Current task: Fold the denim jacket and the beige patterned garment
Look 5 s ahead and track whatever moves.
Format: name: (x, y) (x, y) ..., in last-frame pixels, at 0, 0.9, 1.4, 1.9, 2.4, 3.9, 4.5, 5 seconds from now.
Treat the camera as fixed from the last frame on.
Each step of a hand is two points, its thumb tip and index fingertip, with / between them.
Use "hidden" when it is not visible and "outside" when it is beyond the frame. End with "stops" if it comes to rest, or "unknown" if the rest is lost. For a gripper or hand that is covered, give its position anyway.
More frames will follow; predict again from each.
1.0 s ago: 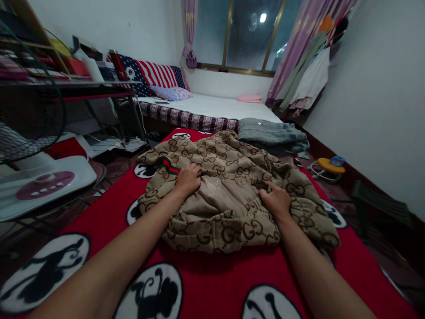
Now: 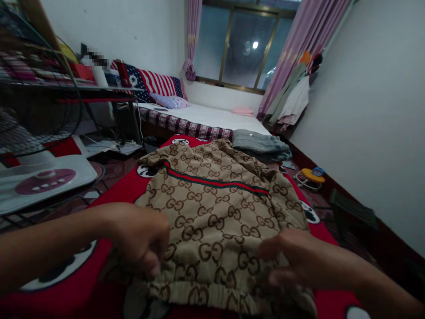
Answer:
beige patterned jacket: (216, 213) (216, 204) (216, 207) (214, 202) (213, 198) (210, 199) (218, 206) (216, 210)
left hand: (157, 268)/(157, 275) (173, 172)/(176, 168) (202, 173)/(201, 168) (218, 187)/(212, 175) (210, 187)/(206, 174) unknown
right hand: (269, 268)/(260, 257) (234, 203)/(231, 202) (220, 210)/(218, 210) (247, 169)/(254, 164) (256, 169)/(261, 168) (215, 188)/(216, 181) stops

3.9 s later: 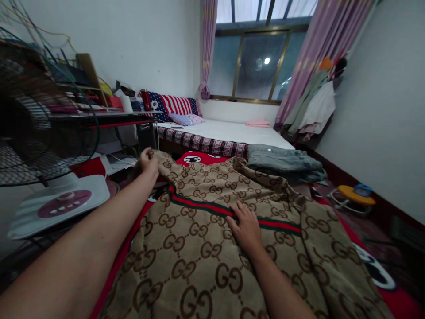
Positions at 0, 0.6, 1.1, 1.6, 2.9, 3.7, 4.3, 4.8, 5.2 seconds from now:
beige patterned jacket: (222, 230) (233, 242) (230, 249) (228, 244) (255, 233) (251, 223) (254, 230) (259, 240) (258, 241)
right hand: (229, 216)/(230, 206) (230, 216)/(231, 208) (231, 216)/(231, 210) (234, 208)/(236, 201) (282, 189)/(283, 185) (220, 167)/(220, 166) (223, 180)/(221, 170) (271, 199)/(279, 199) (290, 203)/(285, 201)

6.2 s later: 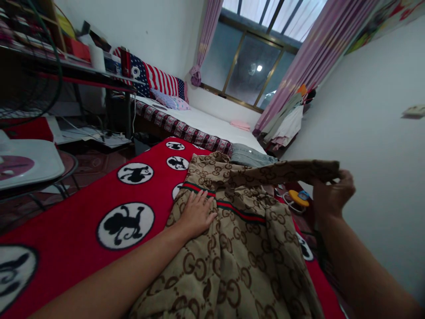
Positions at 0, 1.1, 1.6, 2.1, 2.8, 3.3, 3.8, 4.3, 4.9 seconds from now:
left hand: (216, 214)/(213, 199) (216, 200)/(217, 192) (206, 180)/(209, 179) (192, 169)/(194, 167) (207, 196)/(207, 183) (207, 195)/(206, 182) (206, 195)/(203, 183) (197, 184)/(188, 174) (199, 185)/(198, 178)
right hand: (306, 176)/(318, 171) (321, 206)/(316, 203) (308, 160)/(282, 152) (188, 266)/(169, 271) (208, 200)/(209, 189) (169, 284)/(182, 279) (207, 194)/(209, 185) (209, 199)/(212, 189) (206, 199)/(211, 189)

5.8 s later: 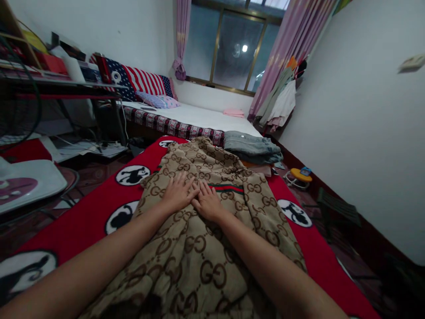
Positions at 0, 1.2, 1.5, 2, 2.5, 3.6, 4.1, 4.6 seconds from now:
beige patterned jacket: (209, 217) (203, 218) (200, 218) (201, 218) (188, 214) (187, 202) stops
left hand: (195, 188)/(192, 177) (190, 182)/(182, 167) (176, 176)/(152, 158) (177, 184)/(180, 180) (156, 144)/(160, 140) (206, 186)/(205, 187) (207, 185)/(206, 177) (207, 180)/(199, 168)

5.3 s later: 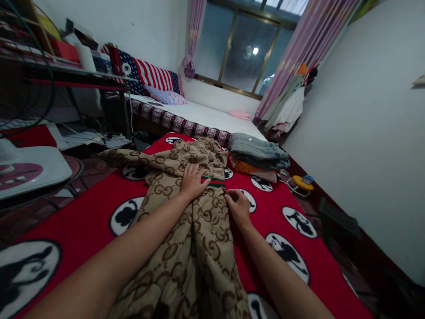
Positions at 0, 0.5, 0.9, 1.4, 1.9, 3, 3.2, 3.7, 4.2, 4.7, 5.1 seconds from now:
beige patterned jacket: (193, 208) (189, 212) (188, 218) (183, 220) (180, 224) (180, 209) (183, 217) (185, 219) (190, 212) (192, 204) (191, 205)
left hand: (209, 180)/(206, 171) (207, 179)/(206, 172) (207, 193)/(202, 175) (172, 238)/(184, 250) (159, 248)/(155, 265) (167, 124)/(175, 121) (167, 190)/(177, 185) (168, 201)/(157, 208) (201, 183)/(205, 175) (205, 202)/(213, 195) (204, 188)/(197, 173)
right hand: (226, 194)/(225, 193) (228, 198)/(224, 198) (227, 220)/(222, 218) (206, 243)/(187, 242) (210, 221)/(207, 222) (213, 208)/(208, 197) (237, 201)/(225, 193) (203, 215)/(206, 198) (195, 244)/(188, 235) (215, 165)/(221, 154) (207, 172)/(210, 165)

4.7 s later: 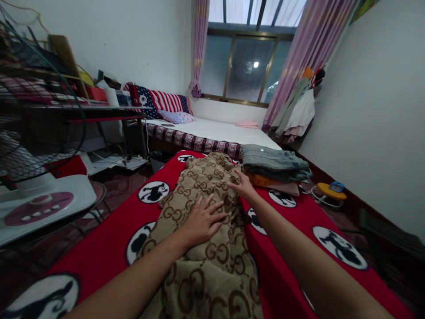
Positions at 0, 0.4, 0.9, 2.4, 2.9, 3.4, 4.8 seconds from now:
beige patterned jacket: (207, 226) (206, 227) (203, 241) (212, 168) (210, 184) (212, 184) hidden
left hand: (221, 225)/(229, 216) (218, 208)/(209, 191) (208, 215)/(213, 203) (188, 142)/(177, 126) (211, 187)/(207, 178) (196, 190)/(190, 188) unknown
right hand: (227, 182)/(232, 170) (220, 189)/(223, 181) (237, 222)/(231, 209) (243, 158)/(252, 146) (229, 186)/(234, 180) (234, 198)/(233, 189) unknown

